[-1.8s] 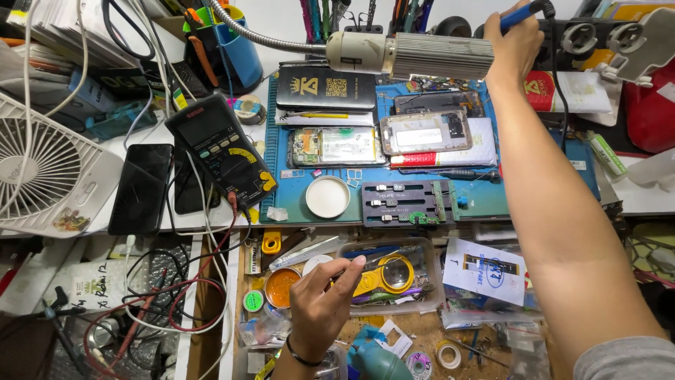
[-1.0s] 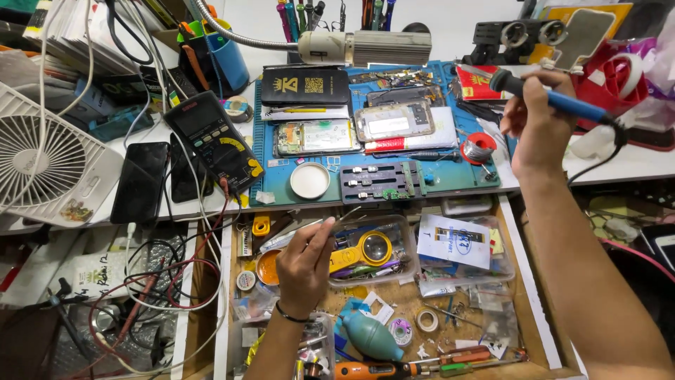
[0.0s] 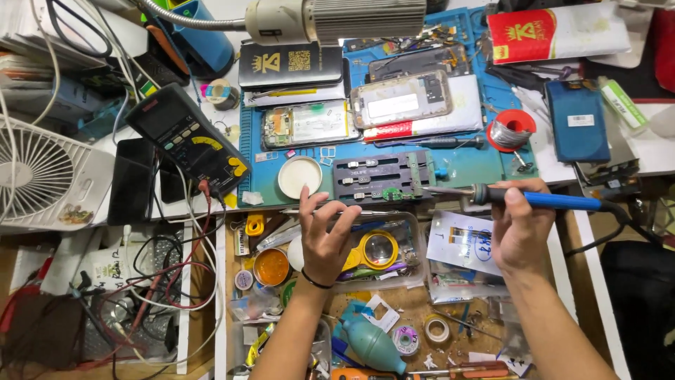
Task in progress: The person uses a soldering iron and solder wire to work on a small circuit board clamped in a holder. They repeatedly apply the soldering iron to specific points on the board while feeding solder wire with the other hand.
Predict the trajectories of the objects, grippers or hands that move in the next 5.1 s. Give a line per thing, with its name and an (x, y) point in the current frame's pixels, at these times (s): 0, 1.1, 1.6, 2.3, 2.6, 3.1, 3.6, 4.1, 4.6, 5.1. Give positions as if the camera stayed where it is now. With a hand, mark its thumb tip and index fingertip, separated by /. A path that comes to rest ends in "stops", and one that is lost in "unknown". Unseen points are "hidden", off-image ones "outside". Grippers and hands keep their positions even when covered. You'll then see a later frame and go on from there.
thin metal tweezers: (356, 213) (298, 210) (328, 199) (351, 193) (361, 195) stops
left hand: (348, 214)/(361, 209) (286, 204)/(278, 203) (325, 212)/(333, 186) (346, 192)/(354, 184) (358, 194)/(365, 190) (369, 192)/(375, 190) stops
right hand: (511, 189)/(505, 186) (506, 177)/(499, 177) (508, 181)/(502, 179) (505, 186)/(499, 183) (503, 189)/(496, 187) (500, 196)/(493, 192) (498, 196)/(492, 193) (502, 196)/(498, 192) stops

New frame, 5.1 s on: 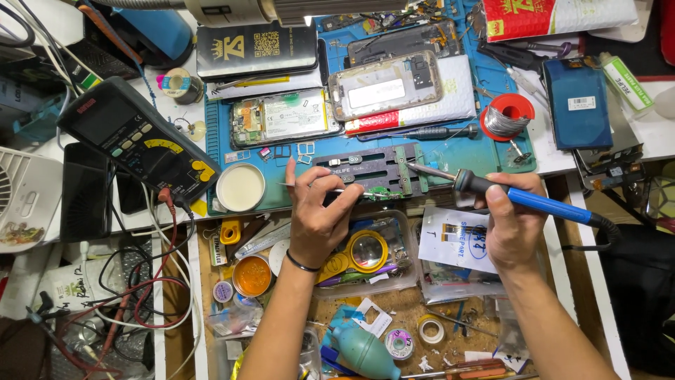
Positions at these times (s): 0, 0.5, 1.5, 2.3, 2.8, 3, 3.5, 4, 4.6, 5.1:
blue-handled soldering iron: (505, 194) (504, 194) (507, 199) (504, 200) (505, 200) (506, 199) (520, 200) (511, 221) (494, 237) (487, 236)
right hand: (494, 188)/(493, 181) (493, 189)/(491, 180) (494, 191)/(489, 188) (493, 190)/(488, 191) (493, 191)/(489, 191) (492, 191)/(488, 190) (509, 188)/(501, 188) (492, 206)/(495, 208) (476, 221)/(482, 224) (468, 220)/(473, 221)

